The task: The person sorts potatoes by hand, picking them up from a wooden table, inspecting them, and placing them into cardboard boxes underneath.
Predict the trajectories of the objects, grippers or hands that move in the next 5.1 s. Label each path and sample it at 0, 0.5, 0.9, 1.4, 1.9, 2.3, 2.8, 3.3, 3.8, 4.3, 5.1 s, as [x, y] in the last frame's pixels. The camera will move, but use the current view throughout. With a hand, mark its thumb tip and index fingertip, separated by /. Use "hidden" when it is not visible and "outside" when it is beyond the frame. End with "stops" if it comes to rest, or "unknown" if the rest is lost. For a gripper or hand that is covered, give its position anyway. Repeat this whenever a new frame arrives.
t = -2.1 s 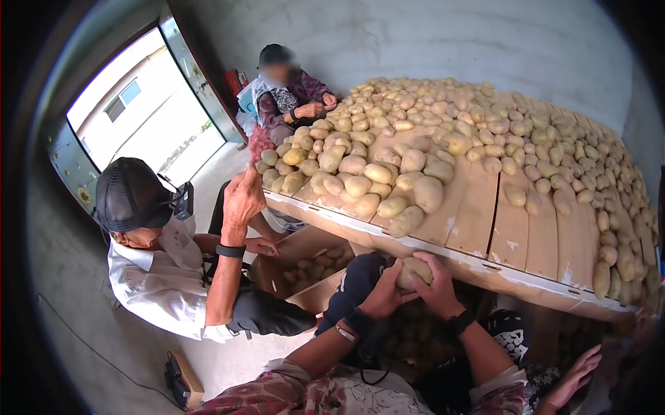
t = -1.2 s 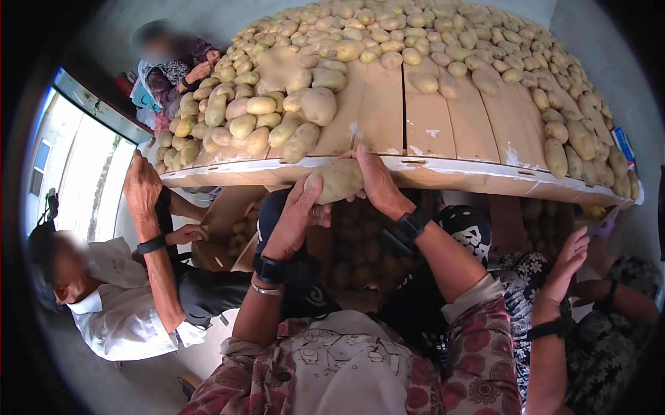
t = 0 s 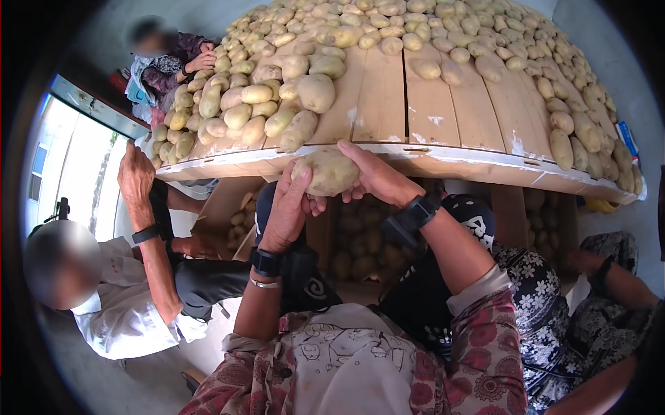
large speckled potato: [327, 172] [324, 170] [326, 170] [315, 169] [334, 140] [337, 122] [328, 125] [333, 126] [326, 127] [331, 126] [331, 126]
left hand: [306, 167]/[320, 162] [309, 169]/[311, 153] [315, 176]/[316, 152] [292, 164]/[306, 160] [288, 156]/[303, 150] [274, 175]/[270, 163] [280, 170]/[280, 164] [290, 175]/[287, 163] [297, 181]/[288, 151] [295, 177]/[293, 163] [258, 184]/[263, 185]
right hand: [345, 139]/[328, 176] [341, 139]/[328, 179] [347, 139]/[331, 190] [335, 149]/[330, 160] [332, 157]/[345, 128] [334, 131]/[357, 113] [329, 144]/[350, 139] [348, 126]/[359, 119] [335, 128]/[343, 122] [354, 132]/[360, 117] [383, 196]/[382, 199]

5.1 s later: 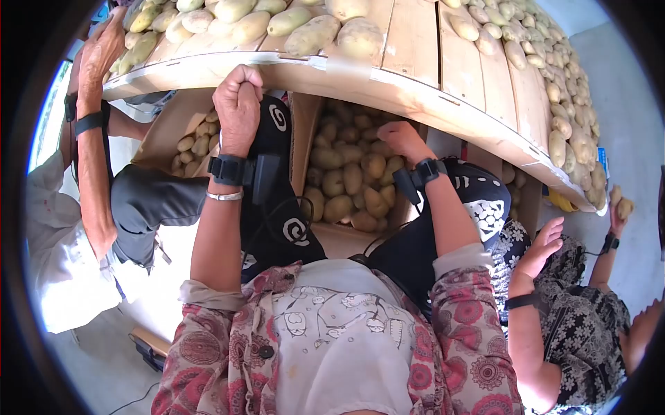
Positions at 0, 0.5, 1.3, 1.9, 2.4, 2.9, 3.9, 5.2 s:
medium yellow potato: hidden hidden [379, 95] outside outside outside stops
left hand: [248, 85]/[258, 86] [250, 82]/[257, 81] [249, 80]/[257, 80] [250, 84]/[256, 85] [247, 85]/[254, 85] [258, 99]/[264, 103] [238, 87]/[246, 88] [180, 273]/[189, 269]
right hand: [380, 134]/[376, 137] [364, 168]/[369, 160] [414, 78]/[359, 75] outside outside outside [337, 207]/[335, 201] [371, 196]/[366, 182]

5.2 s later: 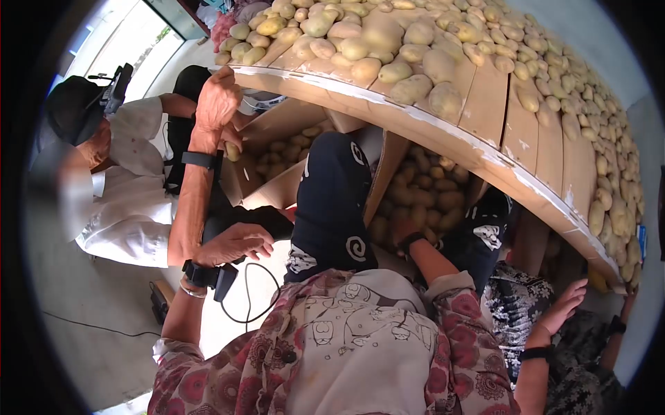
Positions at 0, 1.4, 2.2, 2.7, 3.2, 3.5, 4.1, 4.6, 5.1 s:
left hand: [264, 242]/[272, 242] [289, 230]/[288, 209] [287, 226]/[292, 227] [285, 205]/[290, 204] [283, 206]/[289, 203] [298, 232]/[303, 235] [287, 247]/[294, 246] [273, 240]/[275, 229] [307, 202]/[314, 190]
right hand: [430, 234]/[429, 222] [372, 224]/[369, 214] [453, 200]/[461, 202] [464, 214]/[471, 211] [462, 217]/[468, 217] [440, 190]/[448, 190] [373, 175]/[372, 172] [368, 179]/[368, 172] [381, 180]/[382, 178]

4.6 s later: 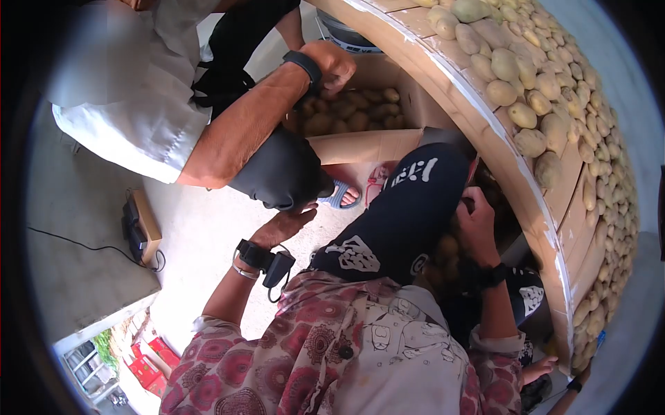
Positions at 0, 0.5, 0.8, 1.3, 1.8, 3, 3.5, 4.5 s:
left hand: [313, 215]/[315, 199] [411, 209]/[424, 199] [399, 261]/[399, 255] [375, 305]/[364, 302] [382, 289]/[372, 284] [382, 297]/[373, 293] [379, 297]/[370, 293] [369, 300]/[360, 297]
right hand: [462, 203]/[463, 196] [474, 212]/[472, 208] [479, 207]/[478, 203] [510, 215]/[511, 208] [520, 225]/[522, 217] [503, 232]/[502, 225] [498, 231]/[495, 224] [497, 226]/[496, 219]

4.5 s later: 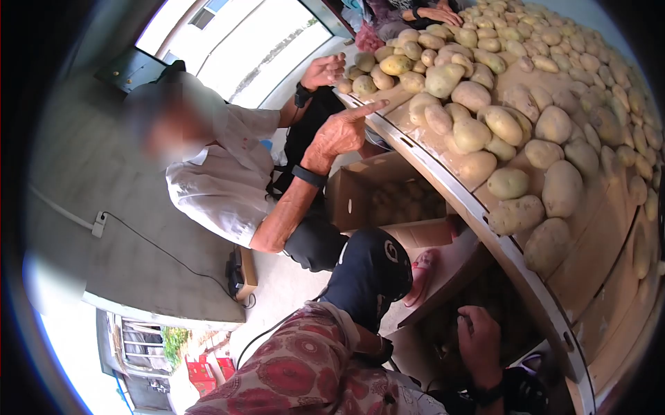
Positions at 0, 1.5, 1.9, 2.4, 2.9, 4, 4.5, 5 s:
left hand: [379, 369]/[375, 365] [434, 363]/[443, 357] [442, 354]/[447, 349] [454, 322]/[462, 311] [430, 300]/[436, 295] [437, 311]/[446, 306] [437, 300]/[446, 297] [435, 287]/[441, 284]
right hand: [464, 318]/[464, 310] [537, 353]/[524, 344] [555, 368]/[540, 360] [517, 334]/[506, 328] [460, 315]/[459, 313] [486, 329]/[486, 325] [474, 310]/[476, 306] [454, 317]/[457, 314]

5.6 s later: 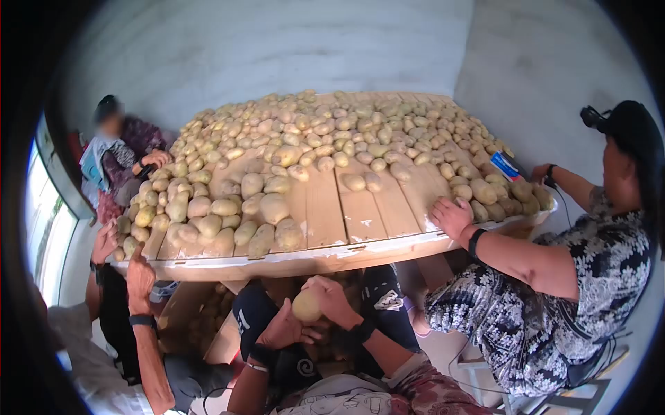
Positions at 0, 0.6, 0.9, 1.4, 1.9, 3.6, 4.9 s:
rounded tan potato: [308, 305] [262, 311] [288, 313] [303, 305] [318, 278] [303, 210] [303, 210]
left hand: [284, 296]/[317, 308] [286, 313]/[297, 310] [281, 306]/[297, 314] [290, 308]/[294, 292] [291, 305]/[290, 287] [307, 313]/[308, 303] [293, 301]/[293, 296]
right hand: [312, 283]/[306, 288] [255, 316]/[260, 306] [268, 303]/[270, 299] [294, 305]/[292, 289] [312, 279]/[307, 263] [387, 254]/[375, 251] [343, 296]/[346, 292]

